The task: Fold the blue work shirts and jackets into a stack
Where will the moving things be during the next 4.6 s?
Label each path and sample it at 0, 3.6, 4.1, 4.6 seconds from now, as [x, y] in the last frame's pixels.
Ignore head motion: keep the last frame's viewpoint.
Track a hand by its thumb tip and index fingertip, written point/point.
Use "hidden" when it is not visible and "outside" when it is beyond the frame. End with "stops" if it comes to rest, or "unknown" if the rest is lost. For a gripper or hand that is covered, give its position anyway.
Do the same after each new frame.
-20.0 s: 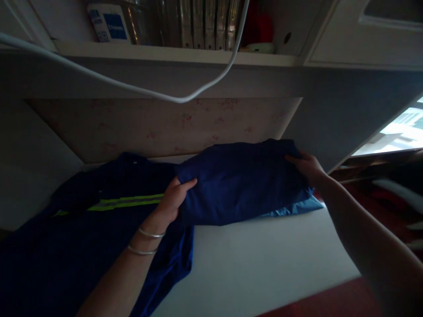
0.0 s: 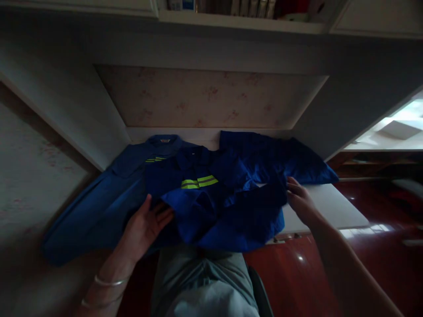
dark blue work jacket with stripe and chest logo: [215, 201] [195, 179] [201, 178] [272, 146]
left hand: [151, 197]/[164, 195] [158, 177]/[156, 180] [154, 170]/[148, 171] [224, 147]/[219, 145]
right hand: [274, 189]/[273, 194] [227, 158]/[228, 161] [251, 151]/[249, 151] unknown

